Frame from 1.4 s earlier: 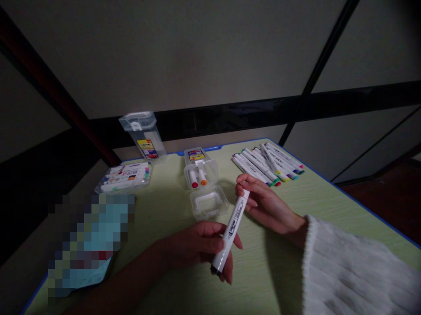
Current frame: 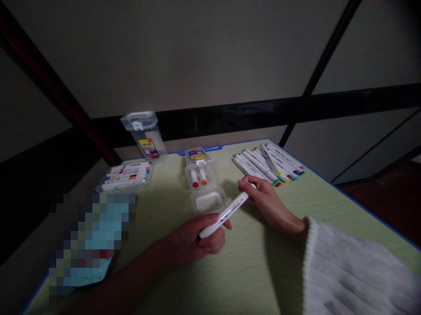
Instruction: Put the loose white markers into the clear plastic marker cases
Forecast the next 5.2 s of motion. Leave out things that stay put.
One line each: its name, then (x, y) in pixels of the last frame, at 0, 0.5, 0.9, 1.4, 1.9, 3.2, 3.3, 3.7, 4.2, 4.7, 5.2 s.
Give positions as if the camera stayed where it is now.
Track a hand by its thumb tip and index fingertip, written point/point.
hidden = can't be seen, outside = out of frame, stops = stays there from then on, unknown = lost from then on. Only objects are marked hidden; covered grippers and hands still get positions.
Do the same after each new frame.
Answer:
right hand: (236, 181)/(243, 192) (237, 182)/(240, 191) (238, 181)/(239, 189) (237, 185)/(235, 187) (235, 183)/(235, 195) (234, 185)/(239, 197) (234, 185)/(237, 195) (235, 188)/(233, 191) (232, 186)/(235, 194) (232, 189)/(236, 195) (235, 191)/(237, 194)

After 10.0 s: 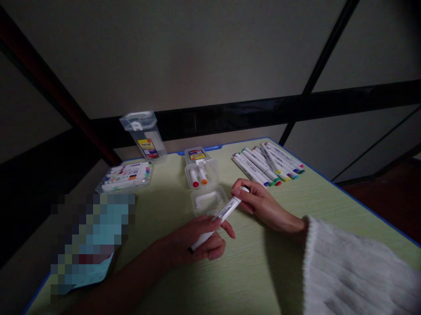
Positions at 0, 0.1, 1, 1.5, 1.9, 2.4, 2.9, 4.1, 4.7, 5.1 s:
white marker with black ends: (220, 218) (220, 218) (220, 217) (219, 218) (217, 218) (218, 221) (222, 233) (219, 228) (216, 222) (220, 222)
left hand: (227, 219)/(232, 237) (227, 218)/(232, 237) (226, 220)/(231, 236) (224, 219)/(231, 236) (223, 215)/(231, 236) (221, 214)/(235, 243) (227, 230)/(247, 238) (219, 222)/(229, 217) (215, 214)/(224, 209) (219, 216)/(229, 209)
right hand: (231, 190)/(235, 198) (231, 189)/(236, 198) (232, 191)/(233, 194) (233, 192)/(236, 194) (232, 193)/(233, 191) (234, 188)/(234, 192) (232, 193)/(230, 193) (226, 222)/(224, 207) (234, 278)/(217, 235) (233, 261)/(218, 242)

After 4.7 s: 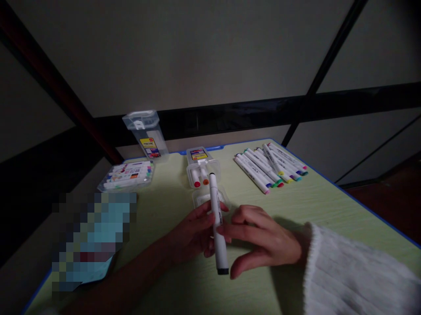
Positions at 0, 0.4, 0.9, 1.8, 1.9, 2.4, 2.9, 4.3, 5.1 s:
white marker with black ends: (218, 223) (221, 223) (221, 212) (219, 189) (218, 189) (217, 186) (215, 183) (208, 174) (208, 174)
left hand: (217, 215)/(226, 210) (220, 217)/(230, 210) (220, 218)/(229, 202) (222, 220)/(236, 204) (222, 221)/(236, 204) (223, 231)/(238, 208) (220, 225)/(230, 204) (221, 223)/(238, 210) (223, 227)/(237, 215)
right hand: (235, 281)/(218, 236) (235, 264)/(219, 243) (234, 246)/(221, 228) (231, 212)/(221, 200) (231, 212)/(221, 200) (228, 209)/(220, 196) (228, 212)/(218, 195) (228, 212)/(221, 201) (243, 193)/(234, 189)

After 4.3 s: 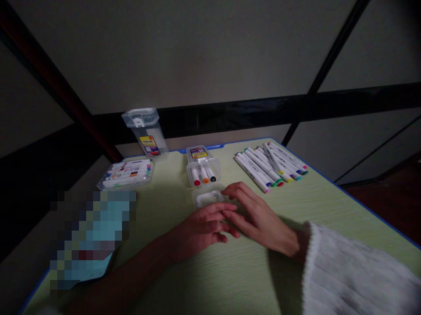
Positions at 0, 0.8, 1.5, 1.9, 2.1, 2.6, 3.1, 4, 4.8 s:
white marker with pink ends: (250, 174) (250, 174) (244, 173) (242, 173) (241, 172) (242, 174) (238, 178) (231, 181) (240, 168)
left hand: (221, 222)/(237, 209) (223, 226)/(236, 214) (222, 227)/(237, 215) (222, 228)/(237, 217) (223, 228)/(237, 218) stops
right hand: (227, 211)/(220, 200) (243, 193)/(234, 188) (242, 190)/(237, 186) (242, 190)/(235, 190) (243, 190)/(234, 191) (248, 190)/(235, 189) (252, 197)/(235, 190) (250, 200)/(231, 189) (246, 186)/(244, 171)

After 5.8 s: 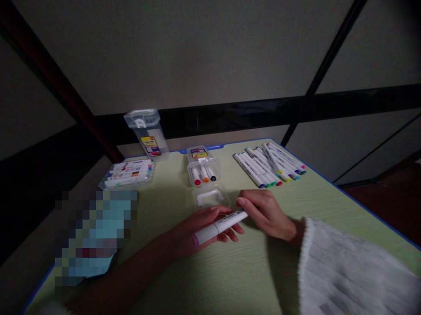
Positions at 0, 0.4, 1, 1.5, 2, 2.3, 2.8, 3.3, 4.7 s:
white marker with pink ends: (222, 226) (221, 230) (227, 228) (228, 226) (230, 220) stops
left hand: (221, 209)/(237, 216) (224, 217)/(238, 217) (228, 227)/(237, 218) (227, 223)/(237, 219) (225, 220)/(235, 216) stops
right hand: (238, 199)/(247, 216) (234, 201)/(246, 218) (237, 190)/(244, 201) (239, 190)/(248, 203) (236, 190)/(244, 200) (236, 191)/(244, 200) (238, 190)/(244, 202) stops

